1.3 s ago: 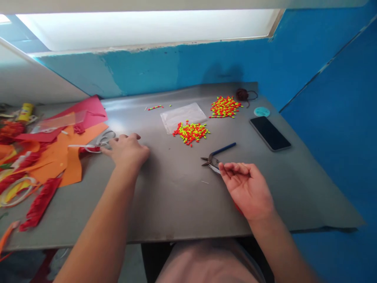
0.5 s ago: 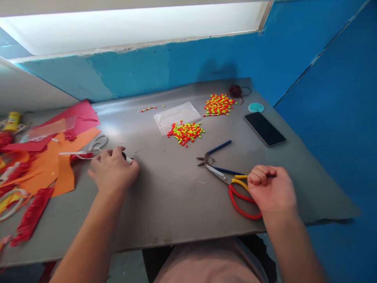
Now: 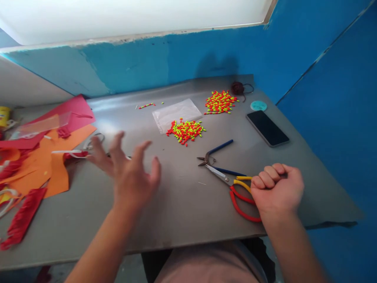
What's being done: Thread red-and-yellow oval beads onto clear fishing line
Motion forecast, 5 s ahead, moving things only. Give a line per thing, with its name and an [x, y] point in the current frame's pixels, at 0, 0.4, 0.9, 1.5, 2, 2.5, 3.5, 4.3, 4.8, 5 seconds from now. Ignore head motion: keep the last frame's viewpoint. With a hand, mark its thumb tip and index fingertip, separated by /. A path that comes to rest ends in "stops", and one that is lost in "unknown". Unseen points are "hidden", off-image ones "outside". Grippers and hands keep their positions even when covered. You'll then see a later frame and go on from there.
small thin metal pin: [202, 184] hidden hidden hidden hidden hidden hidden [194, 153] stops
left hand: [156, 162]/[151, 146] [195, 181]/[198, 184] [203, 183]/[204, 186] [205, 165]/[208, 168] [197, 149]/[196, 153] [191, 148]/[191, 151] stops
right hand: [274, 167]/[284, 176] [274, 161]/[282, 170] [272, 159]/[279, 168] [250, 162]/[260, 156] [204, 144]/[203, 142] [198, 146]/[193, 147] [201, 147]/[192, 150] [197, 150]/[196, 154] [200, 142]/[195, 145] [200, 138]/[193, 145]

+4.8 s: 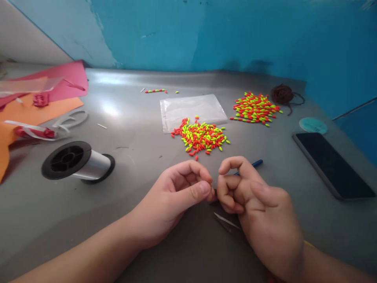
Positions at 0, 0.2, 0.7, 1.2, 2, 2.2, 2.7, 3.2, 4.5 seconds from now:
small thin metal pin: [214, 188] [215, 187] [216, 189] [217, 190] [219, 202] [220, 208] [224, 223] [229, 240] outside
piece of clear fishing line: hidden hidden hidden [219, 189] [222, 198] hidden hidden hidden [211, 197]
left hand: [216, 185]/[210, 186] [217, 187]/[211, 186] [216, 188]/[211, 186] [220, 191]/[219, 184] [221, 206]/[217, 178] [216, 197]/[212, 172] [233, 237]/[209, 218] [245, 274]/[213, 234] outside
right hand: [239, 174]/[223, 174] [249, 171]/[218, 173] [237, 190]/[219, 178] [237, 166]/[233, 166] [270, 182]/[249, 160] [255, 174]/[252, 156] [224, 173]/[215, 176] [216, 182]/[210, 193] [219, 189]/[216, 200]

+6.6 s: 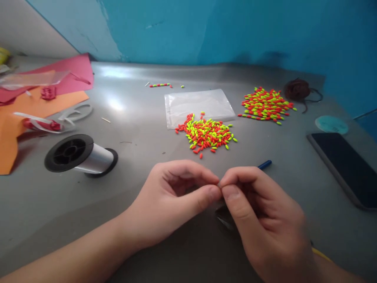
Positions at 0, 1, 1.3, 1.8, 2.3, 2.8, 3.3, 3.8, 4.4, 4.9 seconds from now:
left hand: [224, 203]/[221, 188] [208, 194]/[216, 194] [207, 193]/[215, 199] [208, 192]/[215, 197] [208, 193]/[214, 200] [205, 195]/[213, 202] [204, 193]/[211, 198] [203, 194]/[209, 201] [205, 192]/[210, 197] [205, 190]/[210, 191]
right hand: [226, 187]/[220, 191] [218, 186]/[216, 188] [218, 185]/[215, 191] [218, 188]/[213, 193] [218, 188]/[214, 194] [219, 189]/[214, 195] [218, 187]/[212, 194] [216, 189]/[213, 196] [215, 190]/[207, 186] [219, 191]/[213, 177]

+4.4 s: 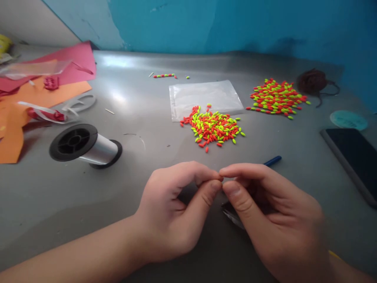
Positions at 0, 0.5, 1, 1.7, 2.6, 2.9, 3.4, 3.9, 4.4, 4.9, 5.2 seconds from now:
left hand: [215, 185]/[221, 190] [214, 183]/[221, 185] [216, 183]/[220, 186] [231, 188]/[233, 199] [246, 197]/[234, 199] [246, 193]/[232, 197] [246, 194]/[231, 198] [246, 206]/[233, 197] [247, 208]/[233, 197] stops
right hand: [225, 184]/[218, 179] [230, 185]/[224, 170] [248, 182]/[246, 188] [247, 179]/[242, 194] [236, 182]/[234, 193] [235, 182]/[234, 194] [238, 184]/[235, 197] [239, 182]/[235, 196] [236, 184]/[236, 196] stops

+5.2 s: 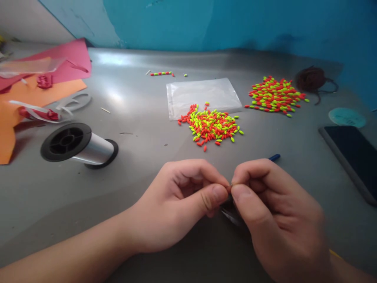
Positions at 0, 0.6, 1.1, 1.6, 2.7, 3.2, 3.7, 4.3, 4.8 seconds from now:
small thin metal pin: hidden hidden hidden hidden hidden hidden [232, 195] [223, 187] hidden
piece of clear fishing line: hidden hidden hidden hidden hidden hidden [235, 193] [230, 183] hidden
left hand: [246, 209]/[231, 197] [244, 208]/[231, 197] [243, 207]/[230, 197] [245, 211]/[231, 201] [245, 211]/[229, 200] [240, 210]/[225, 207] [231, 196]/[226, 212] [234, 203]/[228, 197] [225, 192]/[232, 197]
right hand: [232, 183]/[232, 196] [233, 184]/[232, 197] [233, 185]/[232, 198] [230, 183]/[232, 196] [234, 180]/[231, 197] [228, 191]/[233, 202] [297, 195]/[324, 212] [235, 173]/[231, 191] [233, 177]/[230, 197]

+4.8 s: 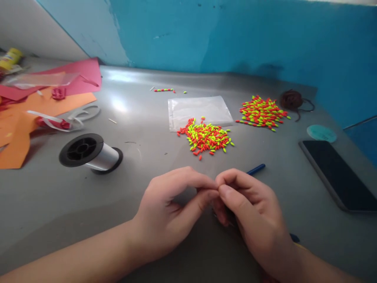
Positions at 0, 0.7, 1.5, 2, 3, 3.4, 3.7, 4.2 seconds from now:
small thin metal pin: hidden hidden [195, 227] hidden hidden hidden hidden [202, 210]
left hand: [213, 192]/[218, 195] [207, 189]/[211, 200] [209, 190]/[208, 207] [206, 177]/[208, 189] [214, 189]/[220, 202] [216, 191]/[227, 203] [217, 196]/[226, 205] [200, 179]/[206, 188]
right hand: [218, 181]/[217, 197] [215, 180]/[214, 189] [214, 172]/[215, 186] [217, 170]/[213, 179] [214, 173]/[215, 192] [215, 172]/[216, 193] [214, 171]/[217, 192] [219, 171]/[222, 180]

